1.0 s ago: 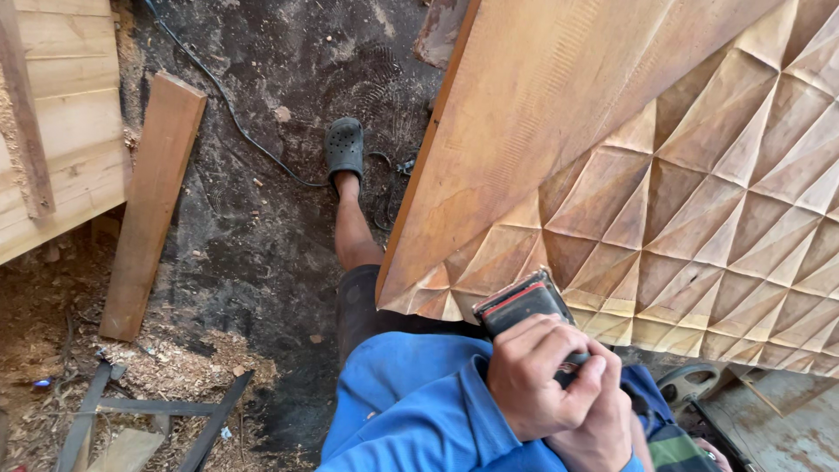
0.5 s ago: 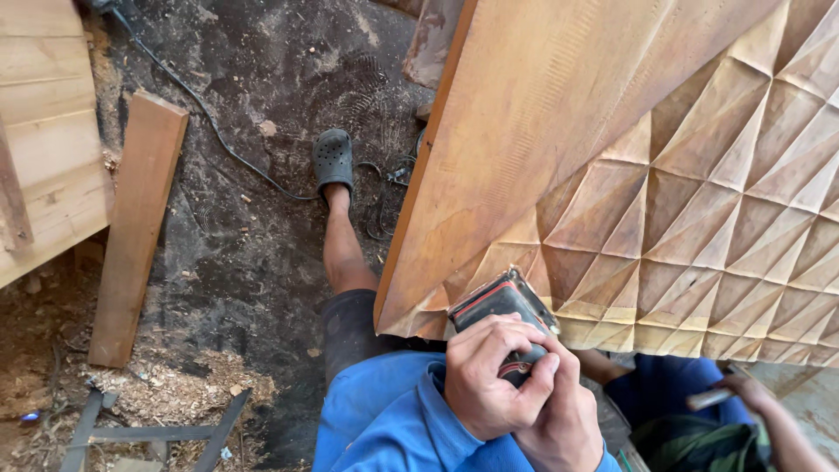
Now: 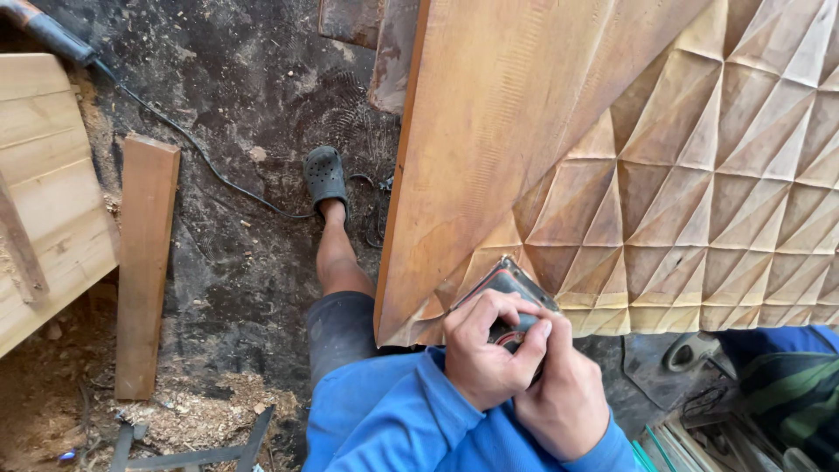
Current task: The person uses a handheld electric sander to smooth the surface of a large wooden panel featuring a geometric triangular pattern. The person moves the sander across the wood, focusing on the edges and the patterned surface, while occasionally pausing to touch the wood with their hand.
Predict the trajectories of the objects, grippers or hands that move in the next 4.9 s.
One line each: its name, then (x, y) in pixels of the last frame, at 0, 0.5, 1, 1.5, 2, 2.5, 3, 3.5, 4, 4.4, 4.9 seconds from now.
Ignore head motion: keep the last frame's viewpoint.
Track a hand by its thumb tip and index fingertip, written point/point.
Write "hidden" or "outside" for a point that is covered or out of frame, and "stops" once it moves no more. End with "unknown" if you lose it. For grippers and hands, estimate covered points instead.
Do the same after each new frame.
black and red electric palm sander: (509, 308) (524, 295) (543, 314) (555, 333) (632, 264) (600, 331) (553, 329) (539, 313) (541, 280) (532, 281) (507, 293)
left hand: (545, 318)/(516, 323) (542, 300)/(529, 299) (548, 300)/(537, 298) (537, 318)/(535, 308) (671, 300)/(669, 278) (688, 460)/(678, 405) (462, 239)/(475, 218) (472, 203)/(490, 157) (463, 202)/(483, 159) (466, 198)/(487, 154) (469, 193)/(489, 151)
right hand: (524, 353)/(536, 312) (529, 348)/(542, 305) (532, 353)/(550, 307) (539, 374)/(548, 328) (613, 307)/(634, 279) (578, 390)/(634, 371) (534, 365)/(587, 334) (526, 345)/(582, 309) (527, 318)/(584, 284) (524, 325)/(568, 286) (499, 338)/(537, 292)

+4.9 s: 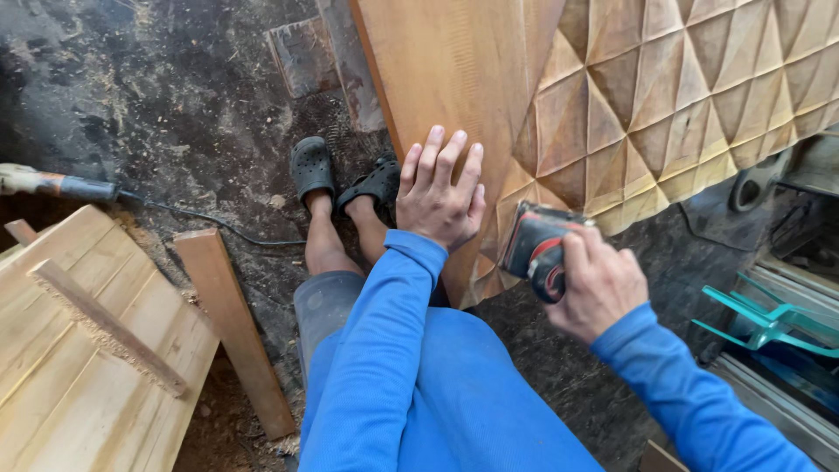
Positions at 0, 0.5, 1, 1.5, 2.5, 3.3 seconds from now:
black and red electric palm sander: (544, 249) (544, 246) (542, 248) (545, 261) (568, 252) (578, 240)
left hand: (477, 182)/(479, 141) (477, 179)/(479, 139) (480, 176)/(481, 134) (482, 172)/(484, 129) (578, 320)/(562, 257) (580, 288)/(570, 231)
right hand: (553, 287)/(569, 240) (553, 291)/(565, 243) (548, 298)/(558, 254) (554, 301)/(564, 251) (577, 292)/(586, 252) (576, 287)/(592, 239)

